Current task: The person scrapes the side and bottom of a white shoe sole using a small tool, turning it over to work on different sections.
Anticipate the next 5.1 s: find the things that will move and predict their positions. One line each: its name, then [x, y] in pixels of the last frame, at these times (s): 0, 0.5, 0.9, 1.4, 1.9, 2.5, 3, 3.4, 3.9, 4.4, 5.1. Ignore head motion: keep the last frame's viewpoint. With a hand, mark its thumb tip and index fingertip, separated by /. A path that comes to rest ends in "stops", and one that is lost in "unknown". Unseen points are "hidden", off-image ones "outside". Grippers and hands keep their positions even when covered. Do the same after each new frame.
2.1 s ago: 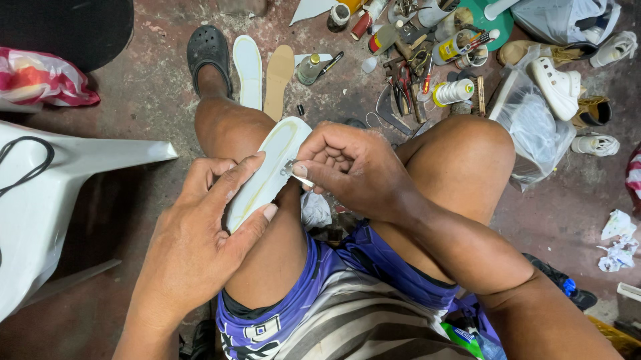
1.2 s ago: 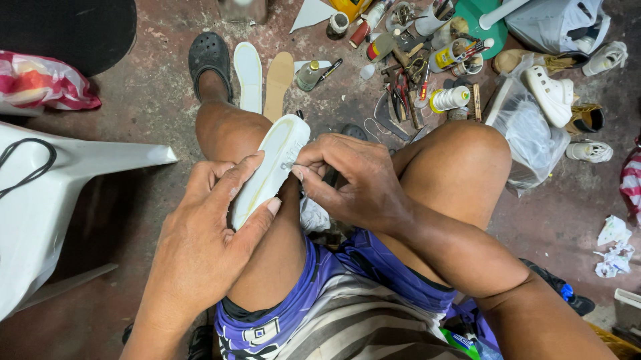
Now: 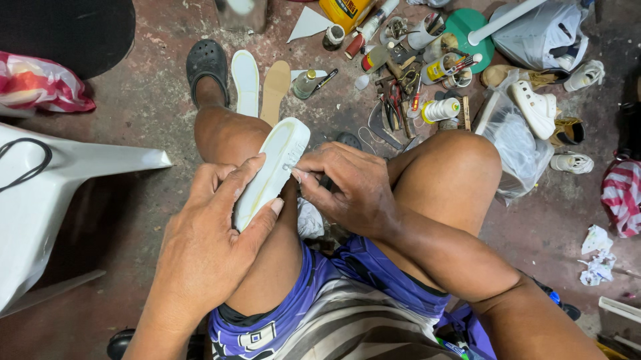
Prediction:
white shoe sole: [269, 174] [271, 176] [271, 177] [272, 175] [270, 177] [269, 175] [269, 174] [268, 173] [268, 173] [268, 174] [329, 235]
small razor blade: [291, 168] [291, 171] [292, 171] [292, 173] [294, 168] [295, 167] [295, 170] [295, 170] [295, 177] [309, 167] [317, 122]
left hand: [275, 207]/[257, 162] [276, 209]/[257, 159] [274, 211]/[256, 161] [275, 208]/[257, 162] [274, 210]/[258, 160] [271, 211]/[256, 164] [274, 209]/[258, 163] [273, 210]/[255, 160] [274, 211]/[254, 160] [267, 210]/[255, 159] [294, 231]/[285, 218]
right hand: [297, 174]/[303, 165] [300, 175]/[303, 168] [299, 176]/[307, 170] [298, 179]/[303, 172] [300, 173]/[304, 164] [303, 172]/[304, 167] [301, 168]/[304, 162] [302, 169]/[306, 164] [299, 172]/[304, 169] [318, 161]/[322, 158] [328, 116]/[331, 111]

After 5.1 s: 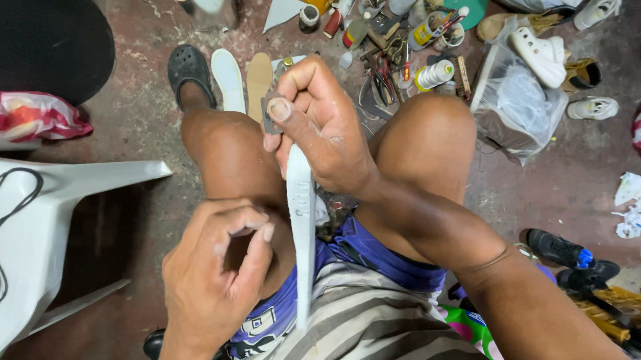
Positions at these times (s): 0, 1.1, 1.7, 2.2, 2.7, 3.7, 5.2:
white shoe sole: [302, 225] [301, 249] [301, 254] [303, 252] [302, 252] [301, 255] [293, 249]
small razor blade: [270, 114] [238, 164] [237, 165] [235, 168] [232, 167] [232, 170] [233, 159]
left hand: [269, 226]/[256, 215] [281, 257]/[272, 248] [281, 255]/[270, 248] [282, 256]/[273, 248] [281, 249]/[270, 245] [281, 246]/[268, 239] [247, 224]/[257, 213]
right hand: [279, 106]/[285, 100] [238, 162]/[249, 155] [241, 163]/[249, 157] [238, 167]/[248, 161] [234, 168]/[249, 164] [236, 171]/[251, 165] [243, 156]/[250, 152]

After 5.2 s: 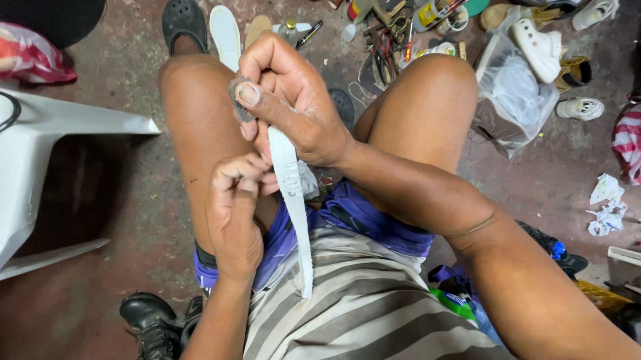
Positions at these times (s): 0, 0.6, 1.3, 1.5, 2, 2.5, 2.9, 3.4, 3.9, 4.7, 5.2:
white shoe sole: [294, 200] [269, 212] [264, 164] [268, 154] [268, 149] [270, 148] stops
small razor blade: [238, 98] [325, 47] [299, 138] [292, 129] [289, 125] [290, 127] [288, 131] [288, 129] [289, 129] [293, 126] [292, 123]
left hand: [247, 176]/[257, 168] [258, 172]/[272, 143] [254, 114]/[263, 94] [256, 106]/[271, 88] [254, 103]/[268, 85] [254, 106]/[253, 84] [253, 110]/[253, 85] [253, 109]/[255, 86] [254, 111]/[254, 84] [258, 114]/[256, 89] [257, 114]/[253, 91]
right hand: [249, 95]/[256, 94] [343, 28]/[342, 26] [306, 132]/[311, 131] [298, 126]/[303, 128] [295, 124]/[300, 124] [294, 126]/[300, 124] [292, 131]/[296, 127] [293, 131]/[296, 127] [291, 133]/[298, 130] [299, 132]/[301, 127] [293, 130]/[305, 124]

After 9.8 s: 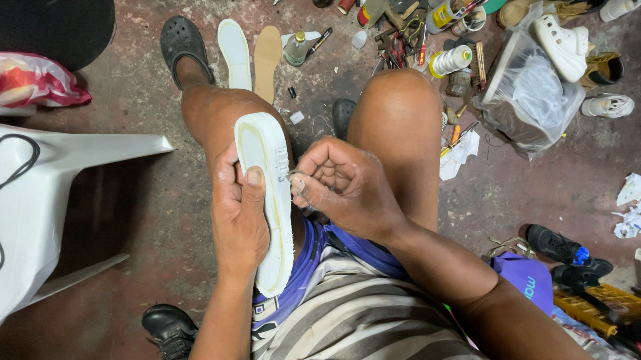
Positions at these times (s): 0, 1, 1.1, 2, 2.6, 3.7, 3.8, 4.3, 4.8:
white shoe sole: [272, 203] [274, 206] [274, 207] [273, 206] [273, 207] [310, 195] [325, 191] [343, 139] [338, 138]
small razor blade: [290, 178] [293, 177] [293, 179] [293, 179] [292, 180] [352, 40] [365, 3] [349, 16] [329, 29]
left hand: [253, 168]/[251, 142] [259, 171]/[260, 143] [260, 172]/[260, 144] [258, 170]/[260, 143] [258, 171]/[259, 143] [307, 151]/[323, 123] [324, 139]/[348, 118] [321, 148]/[308, 135] [323, 147]/[312, 132]
right hand: [298, 184]/[300, 178] [303, 181]/[305, 177] [302, 182]/[306, 179] [301, 184]/[305, 181] [300, 184]/[302, 180] [365, 32]/[372, 38] outside [359, 1]/[361, 6] [336, 15]/[343, 28]

